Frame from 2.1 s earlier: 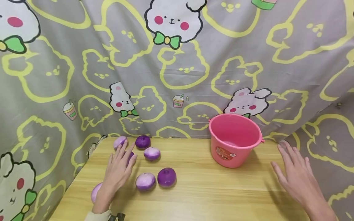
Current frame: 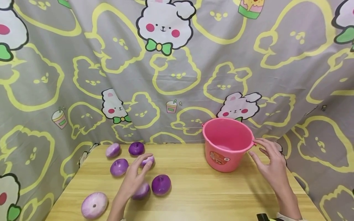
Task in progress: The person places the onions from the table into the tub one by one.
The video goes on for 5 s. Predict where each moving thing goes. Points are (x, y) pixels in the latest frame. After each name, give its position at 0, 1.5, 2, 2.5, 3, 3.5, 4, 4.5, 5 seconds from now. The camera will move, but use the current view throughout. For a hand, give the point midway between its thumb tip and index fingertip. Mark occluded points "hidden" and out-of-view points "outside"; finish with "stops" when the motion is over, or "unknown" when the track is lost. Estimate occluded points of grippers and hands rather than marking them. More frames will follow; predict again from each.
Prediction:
pink plastic bucket: (227, 144) (227, 144) (227, 144) (224, 145) (220, 151) (218, 156) (218, 159) (217, 161) (215, 163)
left hand: (151, 160) (163, 173) (162, 173) (162, 176) (165, 180) (166, 183) (168, 185) stops
right hand: (254, 149) (241, 155) (241, 156) (241, 157) (240, 163) (242, 168) (244, 173) (244, 175) (243, 178)

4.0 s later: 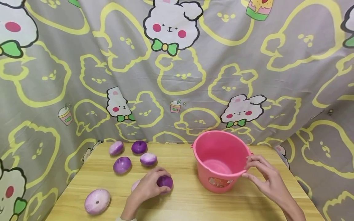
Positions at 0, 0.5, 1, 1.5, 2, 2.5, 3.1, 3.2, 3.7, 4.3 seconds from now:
pink plastic bucket: (221, 160) (220, 162) (218, 164) (212, 168) (206, 173) (203, 178) (203, 178) (202, 178) (200, 177) (200, 176)
purple onion half: (164, 184) (164, 184) (165, 184) (165, 183) (164, 180) (163, 178) (162, 178) (162, 178) (161, 177) (157, 174)
left hand: (170, 185) (170, 186) (171, 185) (171, 184) (170, 182) (169, 180) (168, 180) (167, 180) (166, 178) (163, 175)
right hand: (247, 175) (247, 177) (246, 180) (241, 185) (236, 190) (234, 195) (233, 196) (233, 195) (230, 193) (231, 192)

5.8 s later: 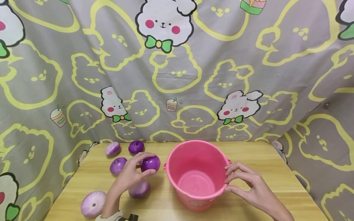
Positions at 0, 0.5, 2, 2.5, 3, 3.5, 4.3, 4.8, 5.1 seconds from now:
purple onion half: (150, 164) (148, 161) (149, 157) (153, 156) (155, 157) (159, 157) (164, 160) (171, 164) (175, 165)
left hand: (155, 165) (151, 161) (151, 156) (156, 157) (158, 158) (161, 159) (167, 162) (174, 167) (178, 169)

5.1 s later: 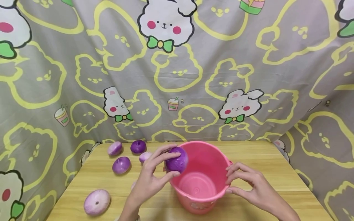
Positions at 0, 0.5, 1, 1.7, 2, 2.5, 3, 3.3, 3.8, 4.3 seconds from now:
purple onion half: (176, 160) (179, 162) (182, 164) (191, 191) stops
left hand: (180, 165) (182, 167) (185, 169) (186, 170) (182, 168) (170, 163) (163, 165) (160, 167) (157, 171) (154, 175)

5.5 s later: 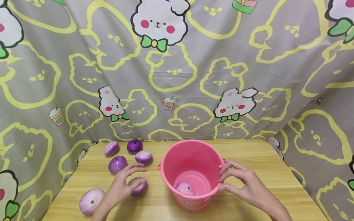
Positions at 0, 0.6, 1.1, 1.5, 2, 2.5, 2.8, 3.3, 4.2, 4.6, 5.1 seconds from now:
purple onion half: (138, 186) (138, 186) (138, 186) (138, 185) (138, 186) (137, 186) (136, 183) (134, 176) (130, 166) (130, 162) (130, 157)
left hand: (145, 178) (145, 179) (145, 182) (145, 185) (144, 186) (144, 186) (143, 183) (142, 176) (138, 165) (137, 161) (136, 155)

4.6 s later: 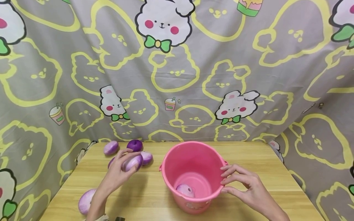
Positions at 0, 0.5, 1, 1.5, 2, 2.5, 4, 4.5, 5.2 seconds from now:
purple onion half: (133, 163) (133, 157) (133, 154) (132, 152) (133, 151) (136, 148) (150, 145) (154, 147) (158, 148)
left hand: (138, 162) (137, 156) (137, 152) (136, 150) (137, 149) (140, 148) (153, 146) (157, 149) (161, 151)

